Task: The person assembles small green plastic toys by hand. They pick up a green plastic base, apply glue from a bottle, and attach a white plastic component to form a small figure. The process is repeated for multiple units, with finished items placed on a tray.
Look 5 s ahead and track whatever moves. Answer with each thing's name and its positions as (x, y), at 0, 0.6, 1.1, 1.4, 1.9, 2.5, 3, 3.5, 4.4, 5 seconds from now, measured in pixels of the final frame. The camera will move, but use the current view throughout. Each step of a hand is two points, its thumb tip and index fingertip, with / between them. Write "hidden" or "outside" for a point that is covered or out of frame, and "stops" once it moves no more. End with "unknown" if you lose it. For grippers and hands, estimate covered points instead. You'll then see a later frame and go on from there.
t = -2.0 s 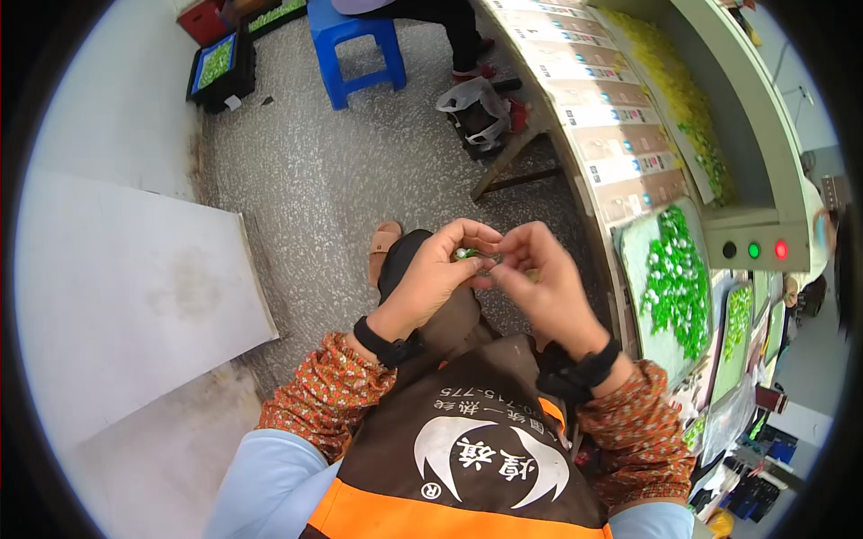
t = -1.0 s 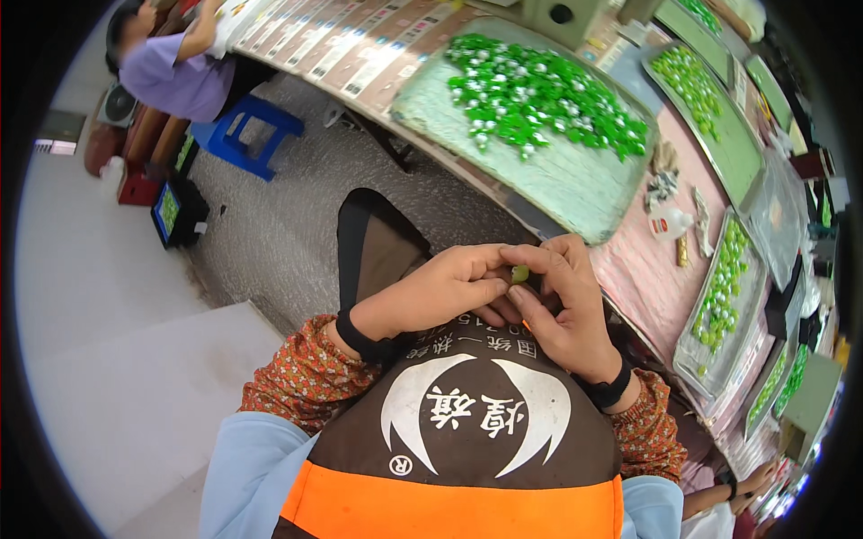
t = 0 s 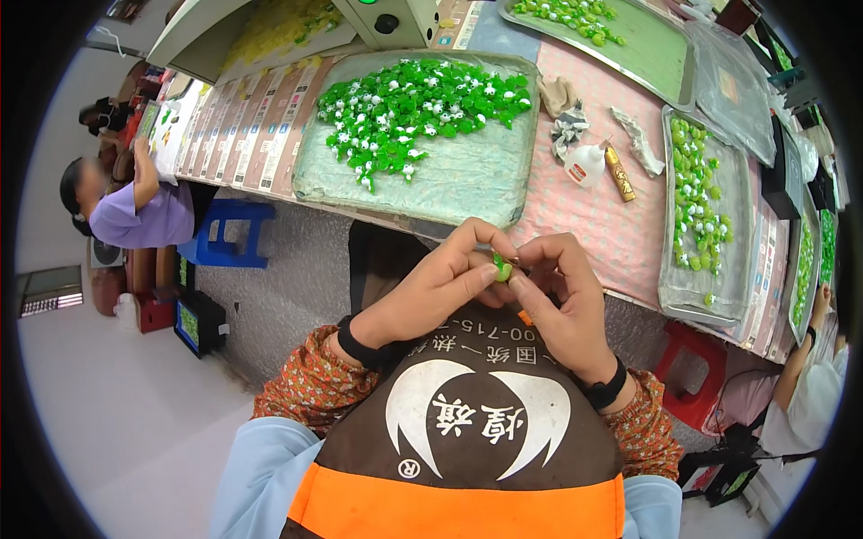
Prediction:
small green plastic toy figure: (502, 269) (455, 281) (420, 292) (415, 286) (409, 284) (405, 292) (405, 301) (401, 304) (403, 304) (403, 293)
left hand: (496, 268)/(506, 250) (445, 270)/(448, 268) (409, 296)/(410, 282) (404, 286)/(408, 276) (397, 284)/(402, 278) (391, 290)/(393, 284) (390, 296)/(393, 289) (387, 299)/(390, 293) (393, 298)/(392, 294) (389, 283)/(394, 283)
right hand: (515, 286)/(523, 257) (472, 292)/(473, 275) (434, 299)/(434, 285) (430, 293)/(427, 278) (424, 290)/(422, 276) (417, 302)/(422, 292) (419, 311)/(421, 303) (412, 315)/(417, 308) (414, 311)/(421, 307) (415, 303)/(424, 295)

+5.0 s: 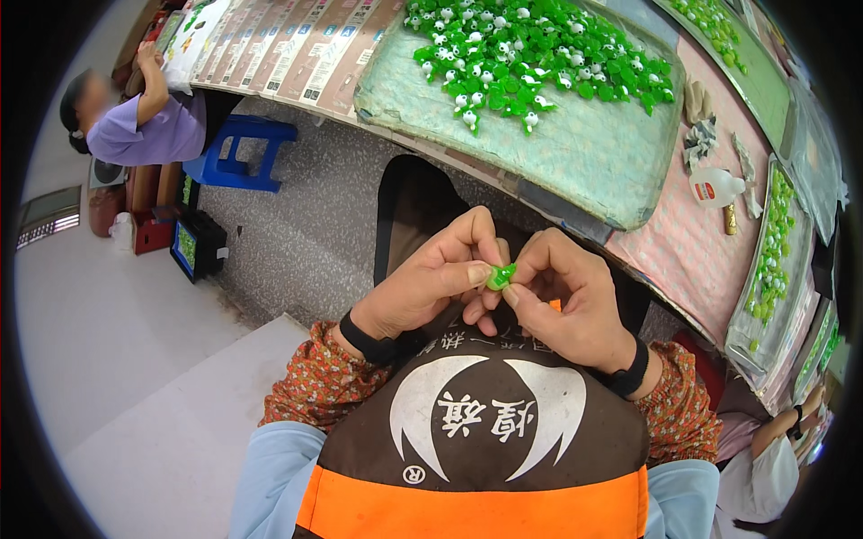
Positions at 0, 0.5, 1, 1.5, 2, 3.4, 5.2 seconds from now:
small green plastic toy figure: (500, 276) (497, 267) (500, 261) (503, 259) (498, 261) (497, 248) (502, 251)
left hand: (491, 263)/(488, 260) (486, 248)/(495, 249) (487, 246)/(496, 243) (491, 250)/(492, 242) (488, 247)/(492, 242) (491, 263)/(494, 232) (486, 240)/(487, 241)
right hand: (510, 290)/(525, 283) (516, 284)/(511, 254) (517, 273)/(513, 255) (517, 270)/(515, 254) (513, 271)/(513, 256) (515, 261)/(514, 250) (514, 254)/(507, 253)

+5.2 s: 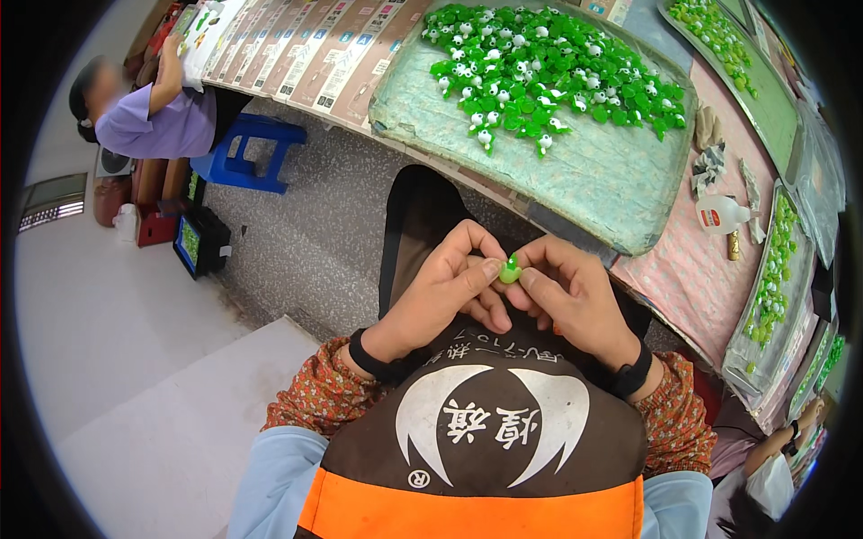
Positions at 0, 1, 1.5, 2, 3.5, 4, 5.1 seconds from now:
left hand: (495, 260)/(495, 260) (495, 263)/(492, 263) (495, 263)/(491, 261) (497, 270)/(493, 261) (491, 278)/(489, 263) stops
right hand: (522, 275)/(515, 273) (518, 274)/(508, 275) (511, 277)/(506, 280) (519, 273)/(506, 273) (519, 284)/(524, 283) (518, 287)/(523, 287) (523, 292)/(524, 283)

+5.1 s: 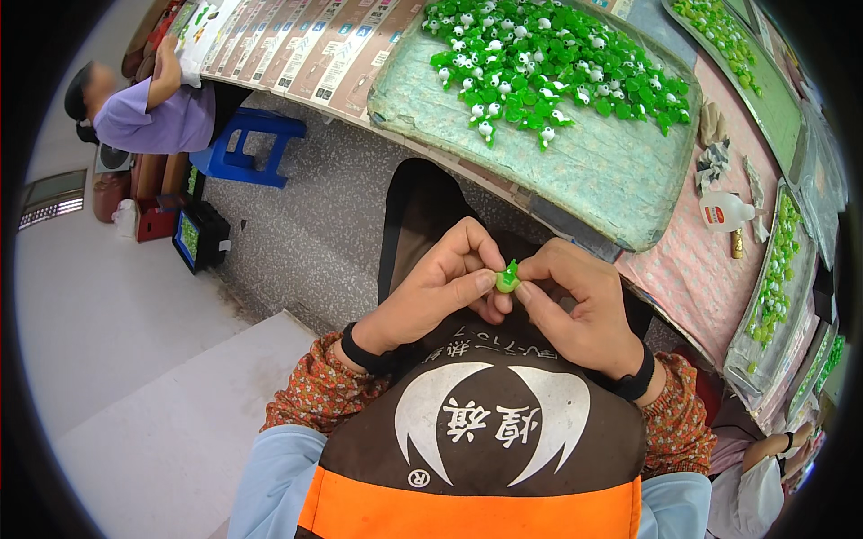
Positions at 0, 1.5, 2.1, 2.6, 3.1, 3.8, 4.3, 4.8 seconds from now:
small green plastic toy figure: (507, 278) (514, 326) (514, 326) (514, 283) (508, 263) stops
left hand: (494, 272)/(492, 262) (498, 324)/(499, 314) (499, 325)/(498, 314) (502, 290)/(508, 262) (502, 275)/(510, 247) (495, 270)/(510, 246) (490, 261)/(508, 255) (492, 253)/(511, 252)
right hand: (524, 287)/(525, 278) (536, 331)/(534, 334) (535, 331)/(533, 336) (531, 300)/(529, 287) (532, 280)/(531, 257) (523, 277)/(524, 260) (520, 278)/(517, 263) (524, 273)/(525, 260)

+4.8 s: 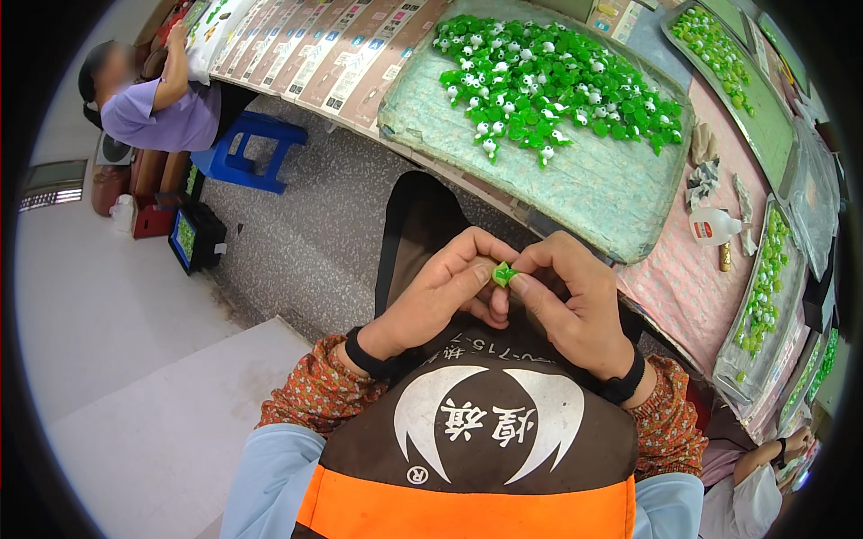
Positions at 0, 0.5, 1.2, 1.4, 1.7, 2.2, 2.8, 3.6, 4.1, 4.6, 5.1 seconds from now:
small green plastic toy figure: (503, 275) (523, 280) hidden hidden hidden hidden hidden hidden hidden hidden hidden
small green plastic toy figure: hidden hidden hidden hidden hidden hidden (750, 278) (670, 301) (636, 293) (627, 302) (620, 293)
left hand: (493, 262)/(510, 262) (509, 275)/(520, 261) (489, 196)/(504, 198) (485, 172)/(499, 177) (482, 170)/(496, 175) (481, 166)/(493, 172) (597, 219)/(609, 233) (664, 309)/(665, 286) (628, 290)/(629, 280) (624, 288)/(621, 279) (609, 292)/(616, 277)
right hand: (522, 281)/(524, 268) (549, 290)/(556, 277) (755, 339)/(760, 337) (763, 322)/(776, 304) (753, 298)/(767, 269) (760, 296)/(764, 285) (758, 293)/(759, 284) (677, 321)/(688, 308) (647, 309)/(652, 297) (637, 314)/(646, 302) (636, 309)/(639, 292)

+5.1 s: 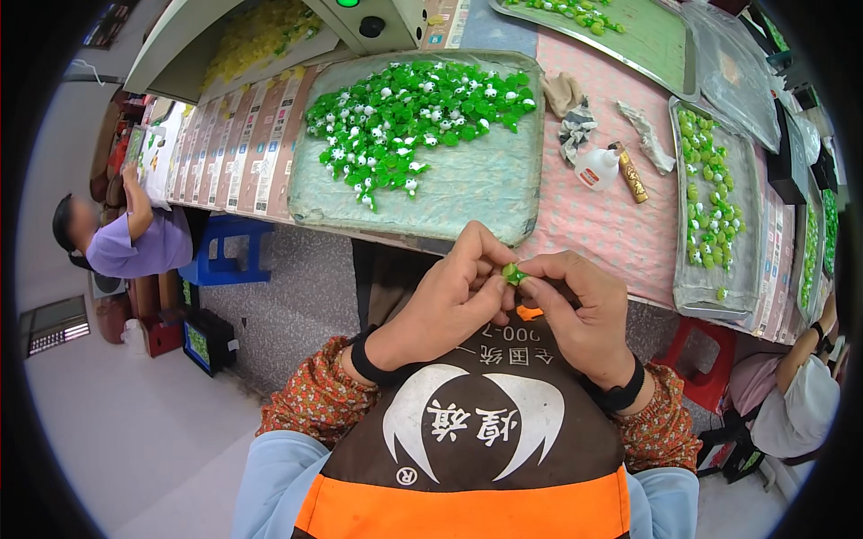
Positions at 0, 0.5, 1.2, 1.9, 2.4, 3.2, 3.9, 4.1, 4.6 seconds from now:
small green plastic toy figure: (512, 275) (532, 279) hidden hidden hidden hidden hidden hidden hidden
left hand: (503, 278)/(507, 262) (501, 297)/(510, 270) (316, 255)/(329, 246) (248, 130)/(256, 124) (319, 70)/(302, 59) (242, 40)/(247, 38) (288, 85)/(271, 76) (287, 92)/(279, 82) (255, 29)/(250, 22)
right hand: (533, 283)/(528, 268) (554, 286)/(547, 273) (649, 210)/(666, 165) (601, 183)/(614, 161) (610, 189)/(622, 173) (595, 190)/(621, 161) (602, 192)/(626, 166) (606, 194)/(629, 168) (602, 188)/(625, 163)

